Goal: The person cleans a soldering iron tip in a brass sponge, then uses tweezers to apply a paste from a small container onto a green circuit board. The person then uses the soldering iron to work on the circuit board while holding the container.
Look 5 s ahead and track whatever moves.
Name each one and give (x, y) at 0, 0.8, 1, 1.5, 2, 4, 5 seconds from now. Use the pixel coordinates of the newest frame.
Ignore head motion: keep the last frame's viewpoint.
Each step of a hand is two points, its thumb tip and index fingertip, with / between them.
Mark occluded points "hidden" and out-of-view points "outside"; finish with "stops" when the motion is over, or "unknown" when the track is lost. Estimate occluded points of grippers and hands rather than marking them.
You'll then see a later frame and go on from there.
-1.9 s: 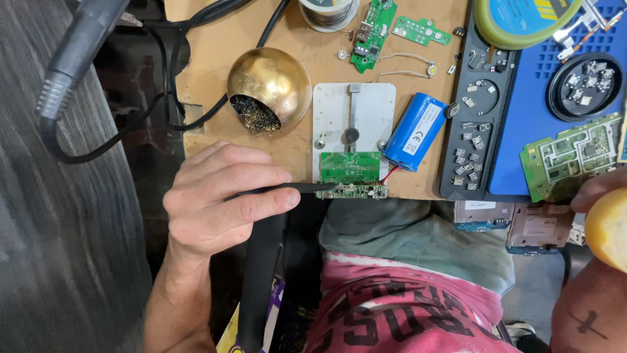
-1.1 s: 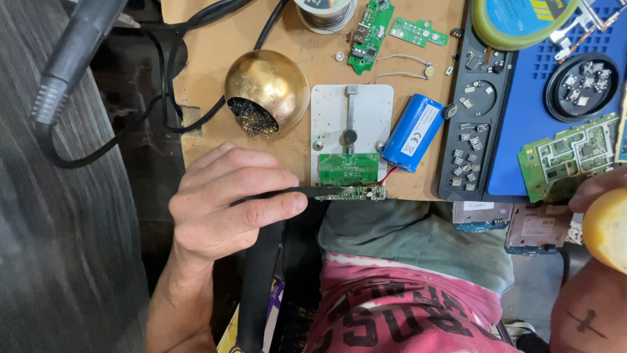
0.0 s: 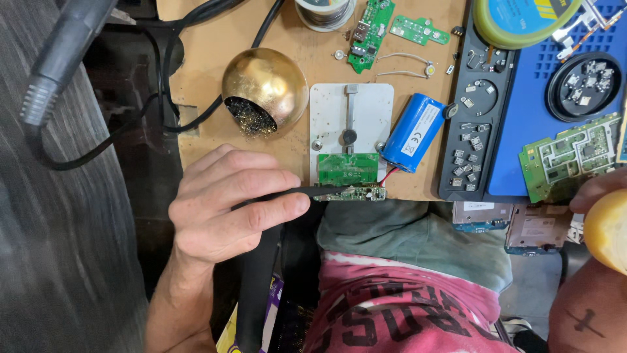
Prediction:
black tweezers: (296, 191) (293, 191) (296, 189) (293, 189) (284, 208) (279, 191) (270, 191)
small yellow container of flux paste: (608, 229) (609, 227) (609, 227) (609, 227) (604, 220) (617, 213) (606, 208)
left hand: (287, 192)/(308, 207) (284, 195)/(306, 206) (284, 193)/(309, 204) (286, 189)/(304, 202) (272, 205)/(277, 207) (266, 198)/(276, 206) (259, 203)/(264, 204)
right hand: (588, 222)/(574, 208) (603, 206)/(578, 206) (592, 219)/(576, 206) (587, 220)/(576, 204) (584, 208)/(566, 188) (598, 199)/(583, 186) (594, 211)/(578, 191)

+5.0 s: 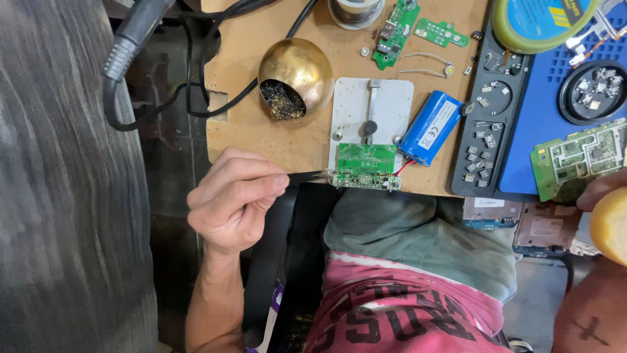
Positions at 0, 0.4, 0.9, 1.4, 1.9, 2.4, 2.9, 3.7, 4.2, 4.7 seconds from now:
black tweezers: (292, 177) (369, 231) (392, 227) (386, 224) (386, 225) (389, 223) (387, 221) (394, 219) (354, 221) (354, 218)
small yellow container of flux paste: (611, 226) outside outside outside outside outside (588, 233) outside outside (626, 230)
left hand: (281, 188)/(285, 189) (354, 249)/(355, 244) (395, 248)/(399, 254) (386, 236)/(393, 240) (388, 241)/(396, 245) (391, 239)/(395, 240) (390, 236)/(391, 240) (400, 234)/(401, 236) (364, 239)/(350, 237) (362, 239)/(350, 234)
right hand: (599, 227)/(584, 207) outside/(619, 183) outside/(614, 188) outside/(604, 187) outside/(608, 186) outside/(600, 185) (552, 185)/(524, 208) outside/(619, 184) (619, 272)/(610, 181) (615, 290)/(602, 169)

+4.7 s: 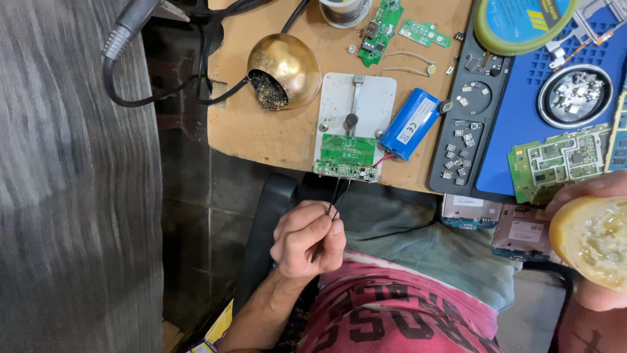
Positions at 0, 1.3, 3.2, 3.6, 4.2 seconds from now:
black tweezers: (332, 211) (321, 206) hidden hidden (461, 300)
small yellow container of flux paste: (596, 242) (599, 243) (493, 210) (471, 274) (530, 307)
left hand: (338, 231)/(326, 225) (319, 220)/(313, 218) unknown
right hand: (577, 300)/(579, 181) (597, 286)/(586, 195) (451, 233)/(482, 181) (440, 310)/(467, 248) (471, 330)/(532, 278)

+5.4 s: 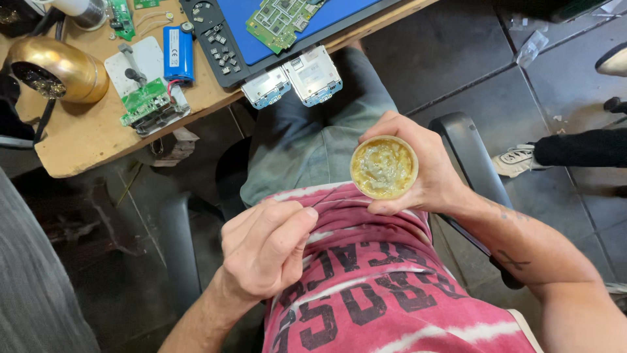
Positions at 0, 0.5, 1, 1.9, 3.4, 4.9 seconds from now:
black tweezers: (321, 203) (309, 223) (314, 221) (305, 223) (271, 161) (275, 188)
small yellow container of flux paste: (384, 168) (372, 198) (371, 204) (371, 194) (422, 114) (312, 197)
left hand: (301, 229)/(312, 219) (309, 226)/(324, 222) (315, 226)/(337, 224) (307, 226)/(303, 230) (278, 180)/(274, 168) (285, 207)/(324, 182)
right hand: (372, 218)/(368, 151) (378, 249)/(351, 193) (386, 252)/(347, 209) (367, 251)/(349, 179) (410, 173)/(390, 100) (504, 155)/(471, 150)

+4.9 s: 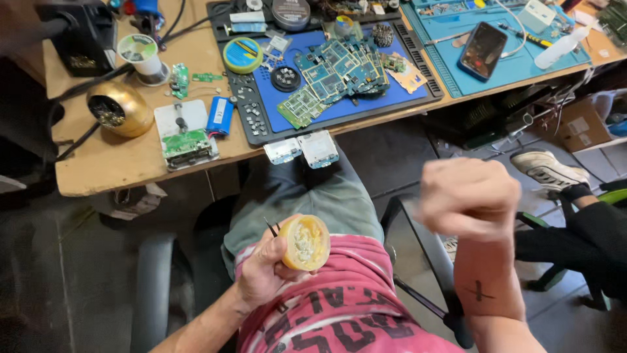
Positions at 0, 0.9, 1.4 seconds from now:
black tweezers: (273, 232) (228, 211) (213, 202)
small yellow container of flux paste: (305, 243) (265, 209) (244, 193)
yellow-green lid with blue label: (243, 55) (238, 51) (233, 37)
left hand: (283, 247)/(313, 233) (236, 215)/(295, 227) (219, 205)/(267, 210)
right hand: (454, 202)/(432, 203) (254, 84)/(230, 56) (230, 57)/(215, 10)

